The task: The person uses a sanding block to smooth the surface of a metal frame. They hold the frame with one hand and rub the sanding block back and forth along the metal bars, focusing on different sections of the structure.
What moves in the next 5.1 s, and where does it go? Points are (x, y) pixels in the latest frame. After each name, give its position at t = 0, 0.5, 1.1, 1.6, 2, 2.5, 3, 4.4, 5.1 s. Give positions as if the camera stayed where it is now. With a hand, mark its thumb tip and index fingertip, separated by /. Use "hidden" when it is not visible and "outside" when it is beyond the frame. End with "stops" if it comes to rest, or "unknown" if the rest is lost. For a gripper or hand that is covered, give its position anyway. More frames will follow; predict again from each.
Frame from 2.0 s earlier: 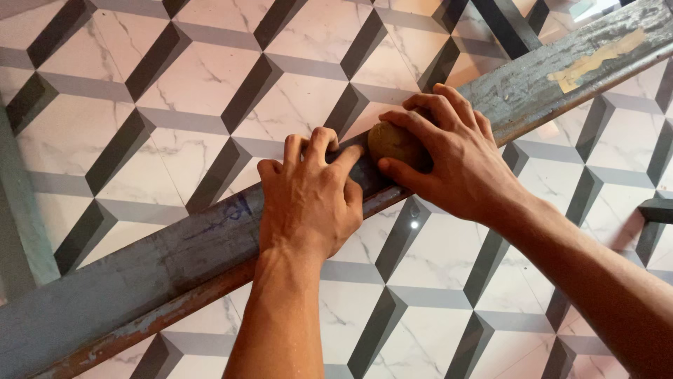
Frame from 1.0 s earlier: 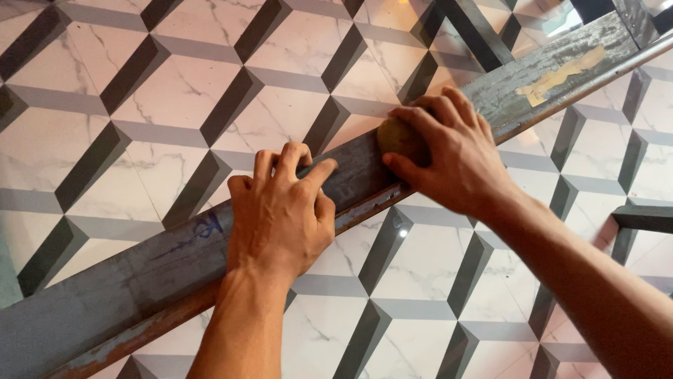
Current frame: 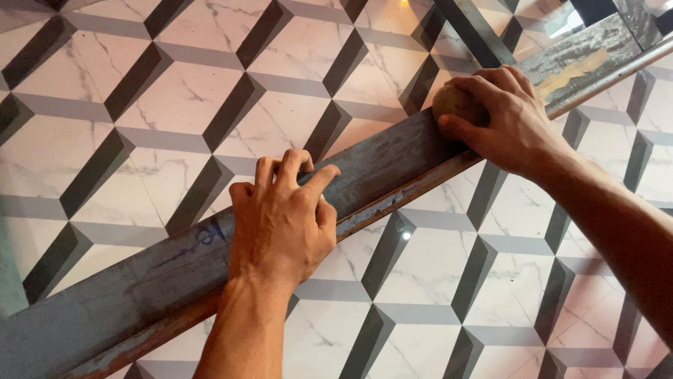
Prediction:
yellowish sanding sponge block: (460, 107) (390, 158) (453, 116) (418, 131) (378, 161) (440, 113) (401, 141) (382, 161) (453, 94)
right hand: (447, 126)/(458, 84) (377, 177)/(382, 131) (441, 136)/(448, 94) (401, 153)/(418, 105) (363, 182)/(368, 132) (425, 127)/(439, 83) (388, 165)/(400, 115) (369, 182)/(373, 131) (438, 113)/(457, 74)

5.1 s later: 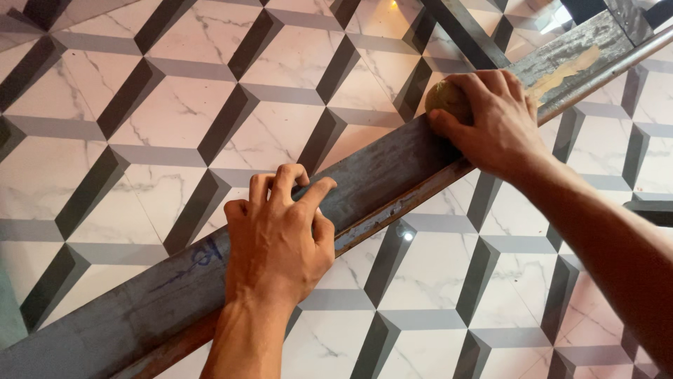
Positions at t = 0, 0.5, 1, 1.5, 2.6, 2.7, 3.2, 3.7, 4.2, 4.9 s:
yellowish sanding sponge block: (450, 101) (396, 157) (431, 139) (467, 101) (463, 105) (464, 108) (489, 100) stops
left hand: (316, 218)/(327, 183) (316, 220)/(326, 185) (314, 218)/(327, 188) (317, 217)/(326, 189) (439, 134)/(436, 120) (435, 135)/(436, 119) (433, 137)/(446, 115) (444, 133)/(451, 114) (447, 134)/(456, 111) (454, 128)/(460, 106)
right hand: (436, 120)/(453, 82) (382, 178)/(390, 132) (423, 156)/(421, 113) (464, 116)/(467, 81) (454, 122)/(474, 81) (458, 128)/(472, 86) (482, 118)/(491, 74) (485, 125)/(487, 84) (486, 126)/(491, 73) (471, 130)/(487, 81)

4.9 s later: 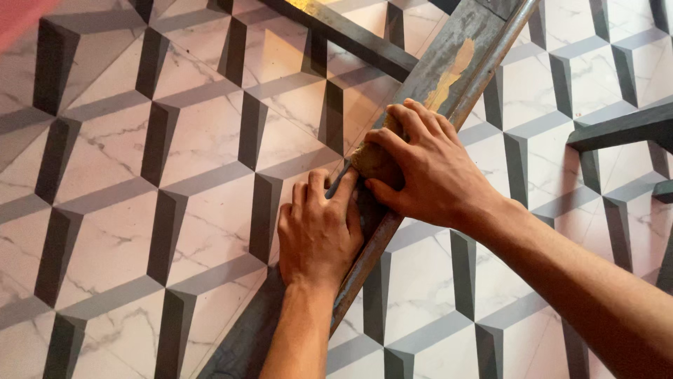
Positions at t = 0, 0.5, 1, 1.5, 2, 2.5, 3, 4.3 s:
yellowish sanding sponge block: (379, 157) (405, 100) (380, 146) (397, 119) (401, 124) (387, 145) (397, 120) (391, 145)
left hand: (351, 197)/(349, 170) (349, 196)/(349, 169) (349, 190)/(345, 164) (353, 190)/(348, 166) (354, 193)/(351, 165) (356, 190)/(351, 166) (355, 196)/(350, 170) (350, 221)/(351, 185)
right hand: (370, 188)/(366, 134) (401, 129)/(416, 56) (364, 180)/(375, 118) (383, 145)/(393, 91) (389, 153)/(396, 95) (376, 173)/(381, 121) (384, 155)/(401, 93) (375, 171)/(389, 115)

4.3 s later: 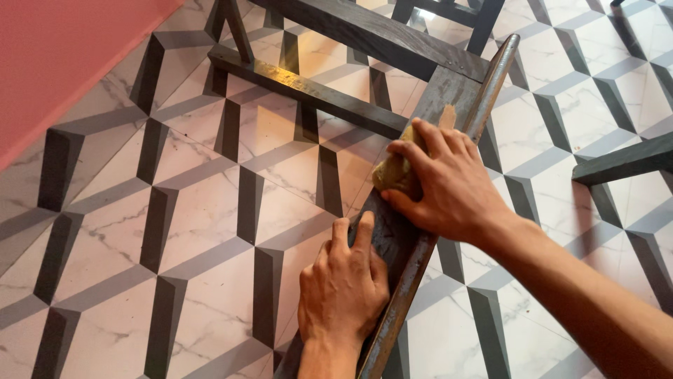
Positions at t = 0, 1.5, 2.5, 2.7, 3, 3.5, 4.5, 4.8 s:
yellowish sanding sponge block: (399, 172) (398, 175) (392, 178) (383, 200) (392, 189) (414, 140) (408, 158) (421, 122)
left hand: (370, 253)/(365, 216) (371, 264)/(367, 219) (366, 259)/(361, 220) (366, 259)/(361, 222) (371, 254)/(366, 215) (365, 246)/(363, 210) (376, 222)/(374, 185) (373, 222)/(372, 187)
right hand: (388, 199)/(392, 144) (388, 199)/(393, 156) (382, 201)/(388, 156) (378, 230)/(380, 177) (386, 220)/(386, 168) (402, 165)/(411, 118) (401, 185)/(401, 135) (412, 146)/(418, 99)

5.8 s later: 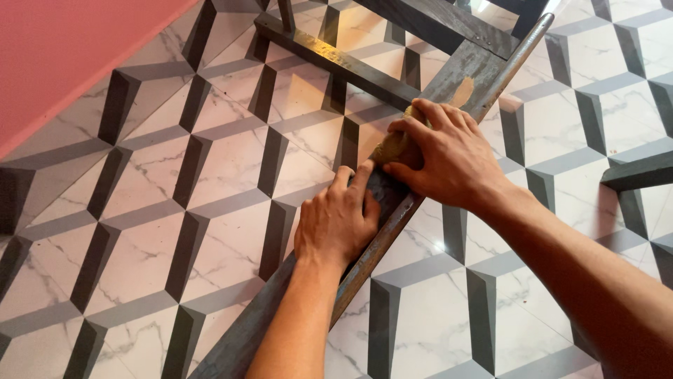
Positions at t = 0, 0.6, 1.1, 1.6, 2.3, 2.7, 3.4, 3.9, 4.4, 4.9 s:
yellowish sanding sponge block: (397, 147) (396, 147) (416, 122) (412, 124) (397, 136) (407, 123) (395, 165) (429, 108) (395, 161) (419, 106)
left hand: (367, 195)/(367, 163) (369, 199)/(369, 164) (374, 194)/(373, 163) (368, 199)/(367, 166) (367, 199)/(365, 169) (369, 200)/(366, 171) (374, 203)/(369, 174) (374, 208)/(372, 179) (378, 214)/(374, 177) (373, 214)/(370, 179)
right hand: (390, 172)/(396, 123) (385, 169)/(392, 124) (405, 141)/(415, 103) (401, 148)/(412, 105) (384, 158)/(390, 115) (392, 144)/(403, 101) (382, 188)/(385, 140) (415, 126)/(425, 86) (384, 185)/(388, 141) (405, 122)/(420, 90)

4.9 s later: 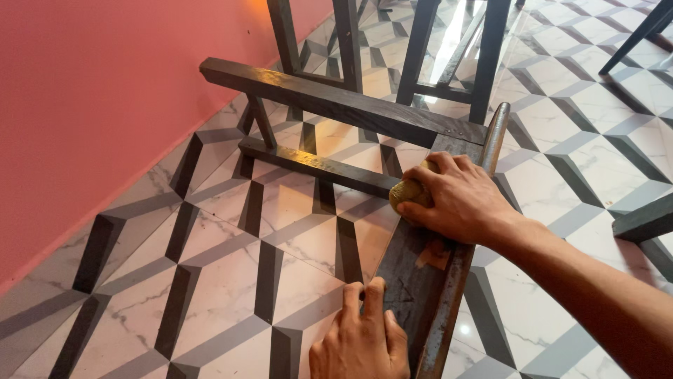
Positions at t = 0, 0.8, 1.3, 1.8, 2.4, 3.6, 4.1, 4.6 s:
yellowish sanding sponge block: (412, 192) (399, 207) (406, 195) (408, 203) (415, 209) (416, 233) (420, 207) (405, 267)
left hand: (387, 323)/(375, 278) (404, 265)/(385, 231) (403, 270)/(389, 237) (397, 281)/(385, 244) (397, 288)/(384, 248) (396, 301)/(383, 259) (392, 313)/(378, 270) (396, 325)/(379, 281)
right hand: (401, 209)/(409, 177) (391, 220)/(403, 188) (397, 206)/(405, 173) (399, 219)/(404, 182) (408, 228)/(407, 194) (413, 259)/(405, 220) (414, 225)/(412, 193) (402, 294)/(395, 251)

